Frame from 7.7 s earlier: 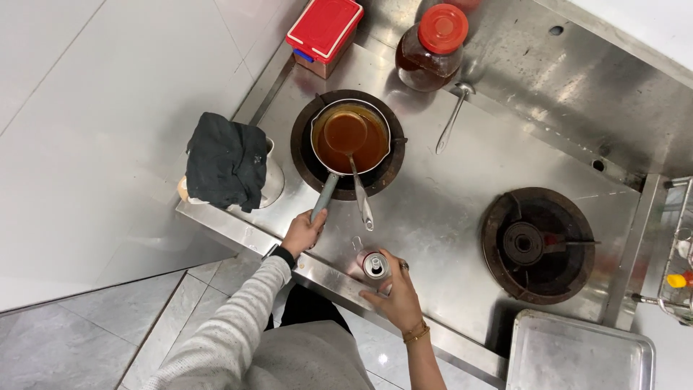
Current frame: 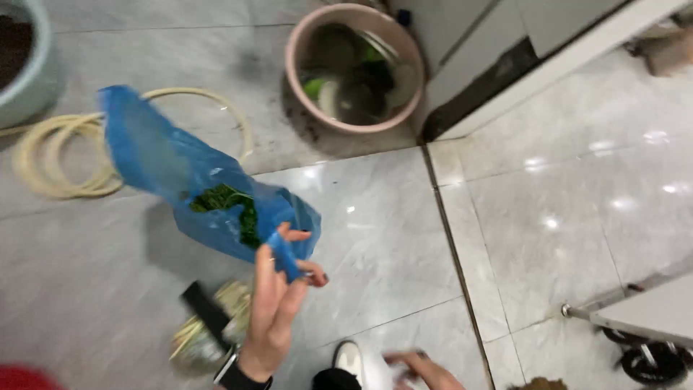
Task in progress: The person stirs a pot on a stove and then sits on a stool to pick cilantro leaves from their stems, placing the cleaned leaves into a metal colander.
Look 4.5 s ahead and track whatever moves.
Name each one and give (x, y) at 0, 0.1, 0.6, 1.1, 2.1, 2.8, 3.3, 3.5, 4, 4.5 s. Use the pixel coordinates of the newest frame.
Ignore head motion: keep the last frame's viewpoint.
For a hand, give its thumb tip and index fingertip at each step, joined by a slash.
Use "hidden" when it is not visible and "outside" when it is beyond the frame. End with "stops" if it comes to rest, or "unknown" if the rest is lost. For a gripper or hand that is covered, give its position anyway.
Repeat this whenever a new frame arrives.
blue plastic bag of cilantro: (217, 195) (277, 199) (337, 224) (305, 268) (305, 290) (298, 280) (299, 278) (293, 279) (288, 283) (280, 283)
left hand: (300, 276)/(290, 227) (345, 263)/(337, 226) (348, 267)/(349, 262) (294, 251)/(316, 232) (260, 366)/(274, 350) (284, 343)/(281, 319) (255, 313)/(246, 299) (251, 323)/(237, 293) (239, 312)/(230, 314) (219, 294)/(206, 295)
right hand: (392, 388)/(381, 356) (390, 322)/(379, 288) (376, 258)/(357, 256) (318, 335)/(318, 329) (373, 281)/(366, 246) (331, 308)/(314, 291) (344, 312)/(341, 297) (336, 331)/(331, 317) (326, 337)/(314, 326) (318, 333)/(313, 323)

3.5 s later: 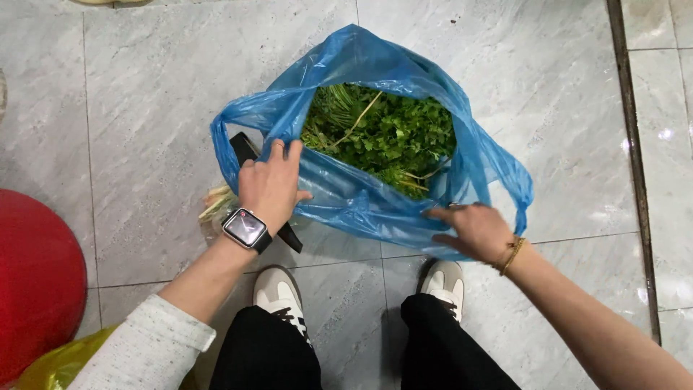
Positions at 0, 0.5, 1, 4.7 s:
blue plastic bag of cilantro: (379, 146) (370, 153) (359, 148) (389, 143)
left hand: (309, 198)/(294, 144) (293, 186)/(281, 185) (268, 156)/(251, 154) unknown
right hand: (435, 240)/(428, 220) (420, 245)/(402, 225) (412, 232)/(403, 219) outside

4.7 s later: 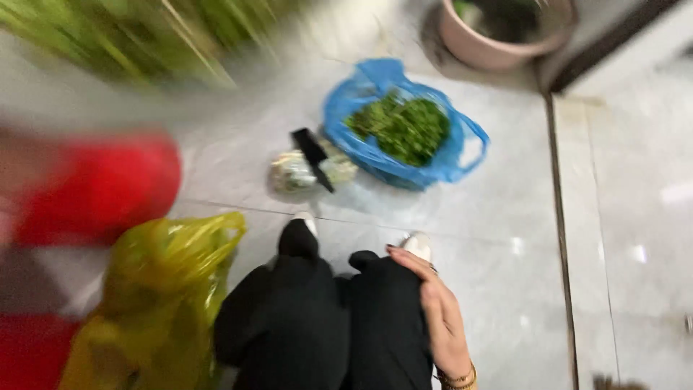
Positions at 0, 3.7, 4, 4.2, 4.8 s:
metal colander with greens: (152, 49) (455, 214) stops
pink plastic basket: hidden hidden (342, 59) (497, 239) (515, 323)

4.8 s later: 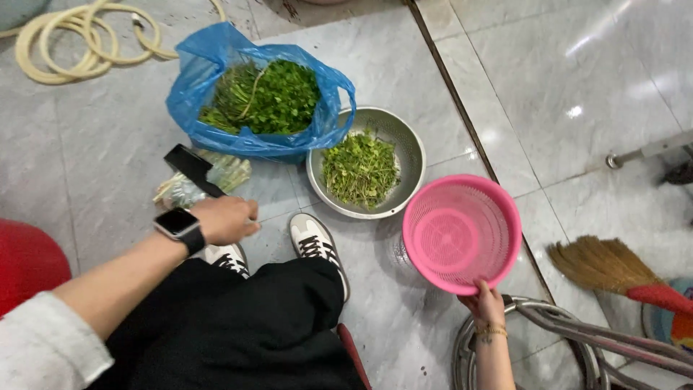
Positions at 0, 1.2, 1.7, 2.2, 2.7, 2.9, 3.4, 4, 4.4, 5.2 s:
blue plastic bag of cilantro: (260, 97) (246, 83) (242, 64) (248, 90) (227, 65) (224, 73) (214, 80) (225, 88) (223, 85) (212, 84)
pink plastic basket: (461, 234) (450, 189) stops
left hand: (261, 225)/(251, 220) (209, 135)/(202, 115) (225, 130)/(243, 93) (237, 137)/(266, 89) (241, 108)/(239, 55) (239, 110)/(241, 58) (207, 154)/(202, 105) (212, 153)/(217, 113) (208, 135)/(213, 125) (214, 141)/(214, 117)

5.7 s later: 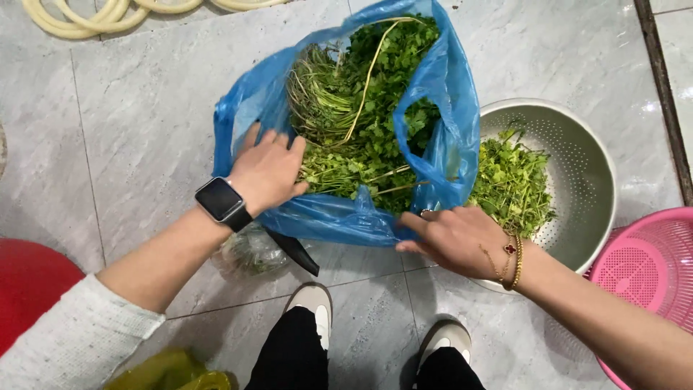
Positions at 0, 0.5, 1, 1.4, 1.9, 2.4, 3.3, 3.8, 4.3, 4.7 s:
blue plastic bag of cilantro: (355, 128) (358, 123) (358, 123) (358, 123) (358, 123) (359, 113) (360, 128) (360, 136) stops
straw tie: (390, 172) (388, 173) (386, 174) (384, 175) (401, 141) (386, 197) (354, 242) stops
left hand: (302, 187)/(297, 142) (348, 164)/(354, 139) (340, 173)/(333, 162) (351, 149)/(348, 154) (379, 162)/(381, 160) (324, 194)/(315, 152) (303, 196)/(311, 153) (298, 196)/(300, 179) (297, 202)/(304, 170) (297, 200)/(305, 169)
right hand: (399, 241)/(403, 230) (391, 184)/(387, 173) (389, 188)/(395, 178) (391, 180)/(405, 181) (418, 147)/(424, 141) (404, 192)/(411, 201) (367, 272)/(368, 234) (336, 196)/(342, 194) (355, 193)/(356, 194) (386, 172)/(385, 166)

